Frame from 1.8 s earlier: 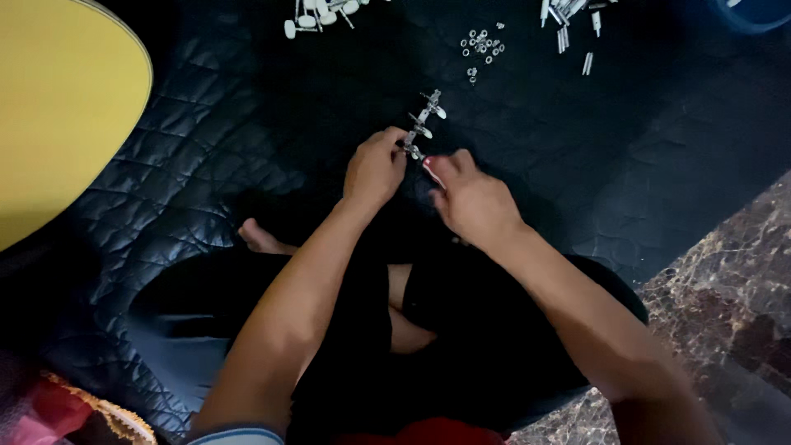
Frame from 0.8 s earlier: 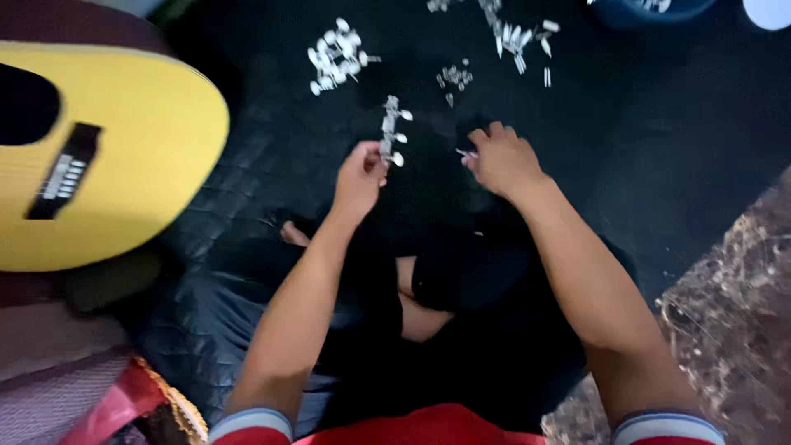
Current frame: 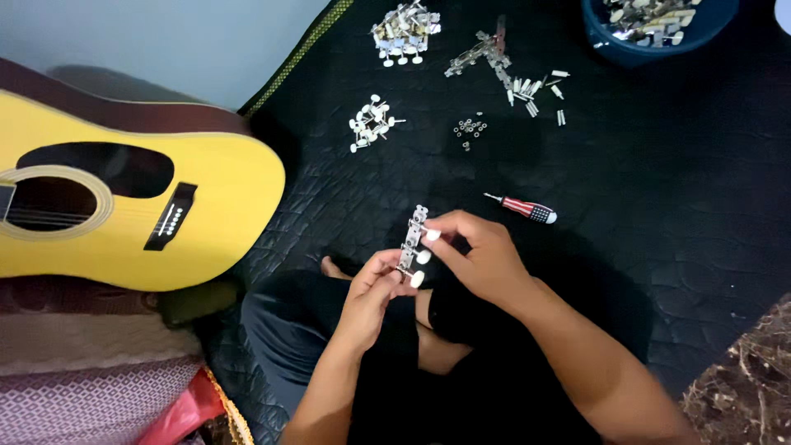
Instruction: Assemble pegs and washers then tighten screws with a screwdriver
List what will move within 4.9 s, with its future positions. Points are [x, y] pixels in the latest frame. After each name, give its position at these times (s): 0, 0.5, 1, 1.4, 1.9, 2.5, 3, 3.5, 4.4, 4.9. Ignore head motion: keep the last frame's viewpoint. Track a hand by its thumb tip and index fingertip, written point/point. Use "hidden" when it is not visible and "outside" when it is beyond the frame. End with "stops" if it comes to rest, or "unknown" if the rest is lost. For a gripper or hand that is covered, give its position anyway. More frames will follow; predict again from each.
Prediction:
assembled three-peg tuner strip: [414, 244] [415, 234] [412, 238] [395, 202] [385, 92] [396, 75] stops
bunch of loose white tuning pegs: [372, 122] [372, 122] [372, 122] [372, 122] [372, 122] [372, 122] [383, 110] [372, 143] [371, 153] [371, 153]
left hand: [398, 273]/[407, 254] [397, 257]/[399, 244] [396, 249]/[397, 236] [393, 214]/[394, 212] [387, 100]/[392, 100] [384, 99]/[384, 88] [397, 117]/[390, 101] [399, 137]/[393, 130] [453, 86]/[460, 87] [466, 92]/[470, 71]
right hand: [428, 241]/[423, 223] [435, 238]/[427, 217] [435, 235]/[433, 226] [442, 254]/[440, 224] [445, 252]/[444, 227] [439, 250]/[439, 227] [441, 247]/[442, 227] [439, 245]/[441, 226] [438, 242]/[439, 228] [435, 246]/[436, 235]

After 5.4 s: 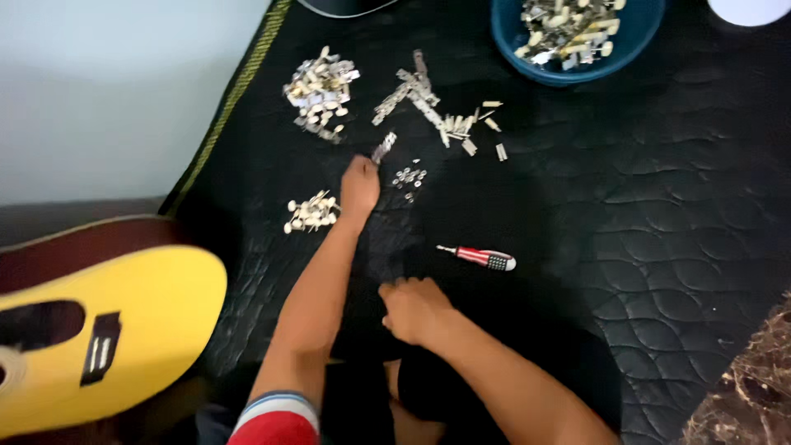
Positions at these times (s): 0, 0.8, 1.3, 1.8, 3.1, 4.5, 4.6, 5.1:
metal tuner base plate: [383, 150] [258, 226] [237, 211] [239, 216] [324, 264] [330, 271] stops
left hand: [367, 163]/[372, 169] [279, 245]/[270, 228] [238, 222]/[249, 211] [241, 225]/[249, 216] [317, 265]/[332, 261] [323, 276]/[335, 269] stops
right hand: [384, 322]/[384, 292] [391, 294]/[393, 268] [371, 255]/[376, 241] [363, 213]/[364, 206] [355, 271]/[355, 259] [351, 273]/[353, 266] stops

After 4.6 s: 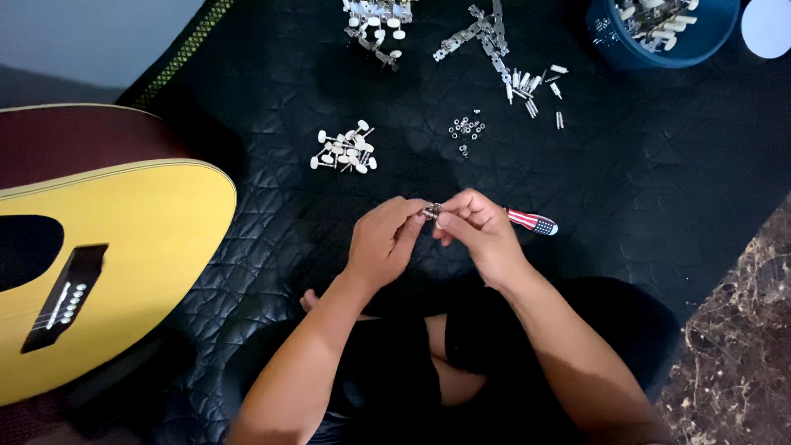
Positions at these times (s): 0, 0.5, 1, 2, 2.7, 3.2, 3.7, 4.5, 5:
metal tuner base plate: [430, 211] [429, 210] [429, 212] [425, 205] [427, 233] [425, 230] [404, 196] [265, 142] [265, 135]
white-knobbed tuning peg: [435, 216] [433, 217] [433, 218] [428, 211] [434, 237] [431, 235] [444, 196] [394, 223] hidden
left hand: [420, 215]/[431, 212] [419, 213]/[431, 210] [420, 216]/[430, 209] [419, 213]/[430, 216] [418, 234]/[425, 237] [420, 237]/[426, 239] [401, 202]/[419, 202] [275, 150]/[287, 142] [271, 145]/[284, 134]
right hand: [440, 218]/[440, 210] [439, 217]/[439, 210] [437, 220]/[437, 212] [434, 220]/[436, 210] [436, 237]/[438, 231] [434, 238]/[436, 232] [449, 203]/[448, 196] [392, 231]/[396, 220] [350, 177]/[341, 168]

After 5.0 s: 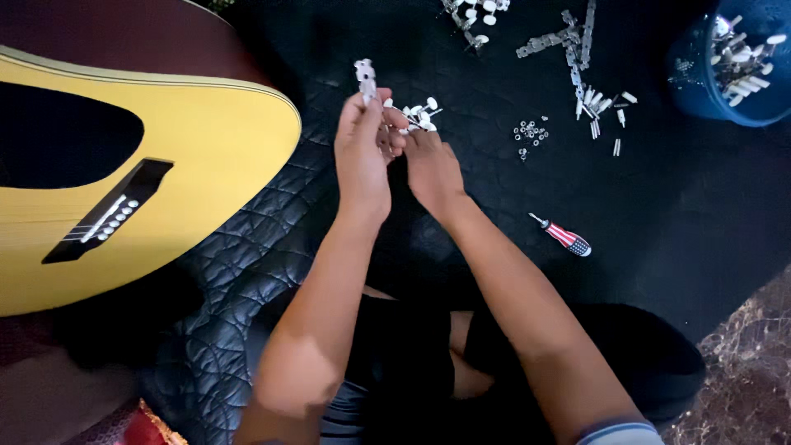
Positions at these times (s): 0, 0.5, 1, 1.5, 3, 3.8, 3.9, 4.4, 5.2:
metal tuner base plate: [368, 89] [420, 100] [506, 225] [514, 237] [443, 153] [455, 149] [457, 150] [461, 153] [467, 155]
white-knobbed tuning peg: hidden [442, 157] [537, 241] [536, 241] [454, 172] [466, 166] [467, 168] [471, 172] [475, 174]
left hand: [373, 101]/[386, 93] [416, 116]/[434, 109] [527, 232]/[522, 223] [533, 242]/[515, 243] [439, 154]/[443, 188] [454, 155]/[455, 184] [452, 159]/[456, 190] [454, 158]/[457, 195] [460, 163]/[459, 196]
right hand: [411, 155]/[403, 143] [446, 152]/[442, 142] [539, 250]/[539, 233] [539, 254]/[541, 235] [512, 226]/[518, 207] [511, 224]/[519, 205] [527, 218]/[529, 200] [521, 193]/[526, 175] [510, 195]/[522, 174]

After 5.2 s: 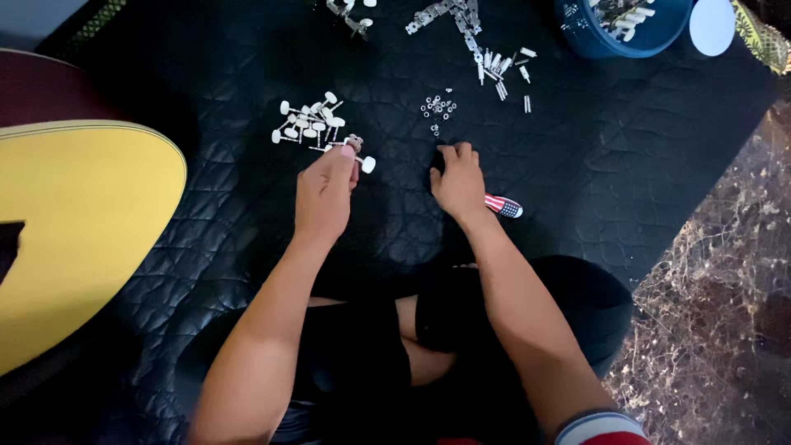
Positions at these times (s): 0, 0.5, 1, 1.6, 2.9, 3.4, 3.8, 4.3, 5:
metal tuner base plate: [352, 146] [352, 147] [350, 146] [357, 150] [419, 220] [422, 216] [417, 204] [422, 209] [416, 197]
white-knobbed tuning peg: [366, 163] [365, 164] [363, 164] [370, 166] [424, 237] [426, 237] [422, 225] [424, 230] [422, 211]
left hand: [347, 156]/[355, 188] [342, 154]/[354, 187] [339, 153]/[352, 184] [354, 155]/[354, 186] [418, 216]/[401, 240] [414, 217]/[411, 244] [411, 205]/[428, 183] [418, 210]/[433, 197] [409, 198]/[423, 184]
right hand: [433, 173]/[440, 150] [433, 172]/[439, 151] [468, 147]/[477, 127] [480, 91]/[486, 89] [441, 215]/[439, 203] [438, 214]/[435, 200] [437, 205]/[431, 183] [439, 204]/[435, 190] [419, 217]/[418, 222]

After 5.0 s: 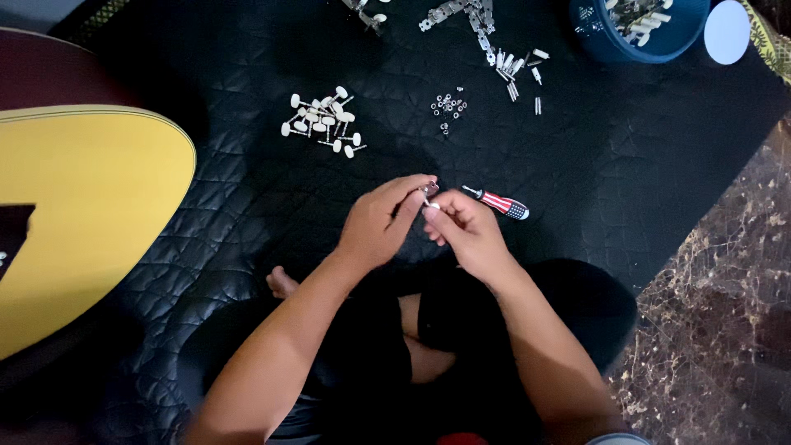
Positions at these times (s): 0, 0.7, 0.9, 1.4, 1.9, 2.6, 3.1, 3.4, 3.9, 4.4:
metal tuner base plate: [426, 190] [383, 180] stops
white-knobbed tuning peg: [431, 205] [388, 192] stops
small metal washer: hidden [446, 133] [446, 133] [446, 133] [446, 133] [444, 131] [384, 170] stops
left hand: [419, 191]/[434, 178] [380, 184]/[386, 178] stops
right hand: [428, 212]/[426, 217] [395, 196]/[401, 189] [393, 191]/[393, 186] [388, 191]/[389, 189] [386, 190]/[388, 190] [446, 132]/[445, 127] [385, 173]/[380, 165] [386, 177]/[382, 172] stops

